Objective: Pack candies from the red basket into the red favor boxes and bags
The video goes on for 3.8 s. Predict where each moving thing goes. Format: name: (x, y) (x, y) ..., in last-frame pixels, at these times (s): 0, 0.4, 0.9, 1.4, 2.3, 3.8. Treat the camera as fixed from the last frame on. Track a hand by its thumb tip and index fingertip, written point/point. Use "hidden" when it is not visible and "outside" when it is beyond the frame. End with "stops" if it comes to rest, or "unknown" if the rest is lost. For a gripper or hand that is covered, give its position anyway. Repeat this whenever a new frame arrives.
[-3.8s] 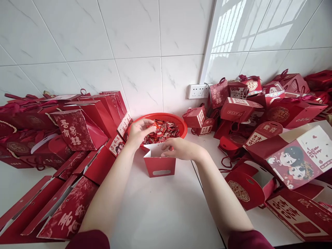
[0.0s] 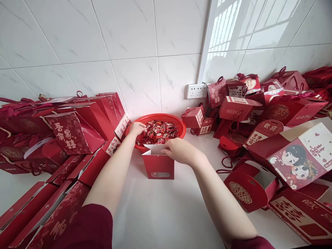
red favor bag with window: (159, 164) (159, 164) (156, 170) (157, 174) (161, 163) (158, 166)
red wrapped candy: hidden hidden (145, 123) (156, 157) hidden hidden
right hand: (165, 151)/(170, 157) (165, 149)/(171, 156) (166, 174)/(158, 160) (168, 174)/(164, 173) (165, 151)/(167, 154) (163, 155)/(169, 162)

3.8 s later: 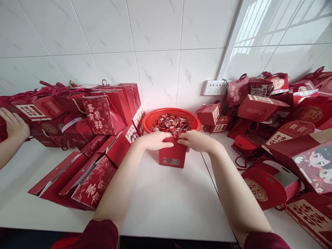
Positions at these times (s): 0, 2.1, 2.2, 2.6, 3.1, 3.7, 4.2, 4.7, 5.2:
red favor bag with window: (173, 151) (83, 121) stops
cartoon couple favor bag: (309, 159) (309, 159) (309, 159) (309, 159) (320, 153) (270, 129) (178, 166) (174, 164) (174, 170)
right hand: (179, 141)/(185, 149) (140, 134)/(141, 132) (171, 129)/(171, 128) outside outside (315, 115)/(311, 113) (184, 149)/(181, 154) (188, 141)/(184, 141) (183, 150)/(191, 158)

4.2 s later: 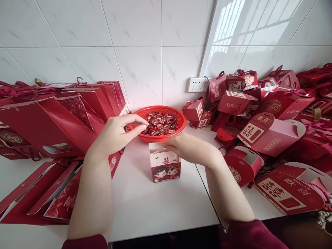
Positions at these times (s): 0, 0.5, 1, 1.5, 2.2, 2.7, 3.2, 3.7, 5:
cartoon couple favor bag: (165, 165) (162, 164) (162, 169) (159, 167) (164, 168) (161, 158) (163, 158) (163, 159) (163, 160)
red wrapped candy: hidden hidden hidden hidden hidden hidden (167, 119) (160, 139) hidden
left hand: (145, 126)/(147, 126) (160, 142)/(164, 143) (158, 151)/(158, 157) (155, 146)/(156, 150) (156, 160)/(172, 154) (153, 154)/(168, 145) (157, 158)/(172, 145) (157, 157)/(165, 148) (160, 155)/(176, 145)
right hand: (170, 148)/(167, 153) (173, 140)/(170, 140) (168, 149)/(177, 156) (171, 124)/(171, 126) (165, 124)/(163, 121) (162, 126)/(162, 125) (164, 116)/(164, 120) (161, 145)/(158, 144) (164, 118)/(165, 116)

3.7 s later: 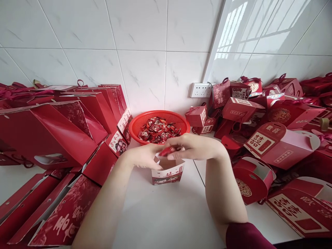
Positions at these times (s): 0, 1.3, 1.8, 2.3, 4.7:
cartoon couple favor bag: (168, 170) (168, 173) (167, 174) (162, 180) (181, 163)
left hand: (161, 169)/(170, 158) (164, 166)/(182, 156) (160, 166)/(175, 157) (156, 169)/(163, 165) unknown
right hand: (169, 158)/(164, 155) (172, 127)/(172, 124) (172, 148)/(171, 154) (168, 155)/(165, 148) (184, 152)/(191, 146)

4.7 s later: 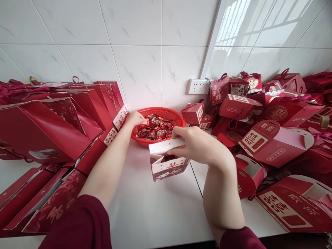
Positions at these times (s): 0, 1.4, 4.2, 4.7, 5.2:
cartoon couple favor bag: (169, 160) (161, 175) outside (21, 170) (21, 170)
red box with rounded handles: (275, 144) (275, 144) (275, 144) (275, 144) (264, 141)
right hand: (172, 150)/(179, 144) (172, 170)/(171, 171) outside/(41, 157) (242, 133)/(236, 133) (266, 131)/(269, 127)

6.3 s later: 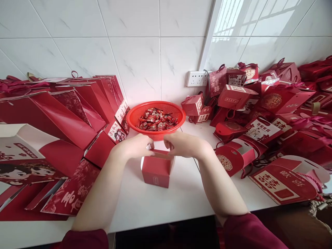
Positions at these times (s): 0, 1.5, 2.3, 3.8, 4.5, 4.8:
red box with rounded handles: (158, 168) (165, 154) (163, 156) (161, 152) (151, 156) (151, 156)
left hand: (153, 154)/(152, 151) (158, 156)/(153, 161) (156, 154)/(150, 157) (165, 158)/(161, 160) (146, 137)/(146, 133) (143, 136)/(146, 132)
right hand: (171, 153)/(169, 149) (184, 145)/(186, 143) (177, 151)/(179, 156) (168, 126)/(166, 130) unknown

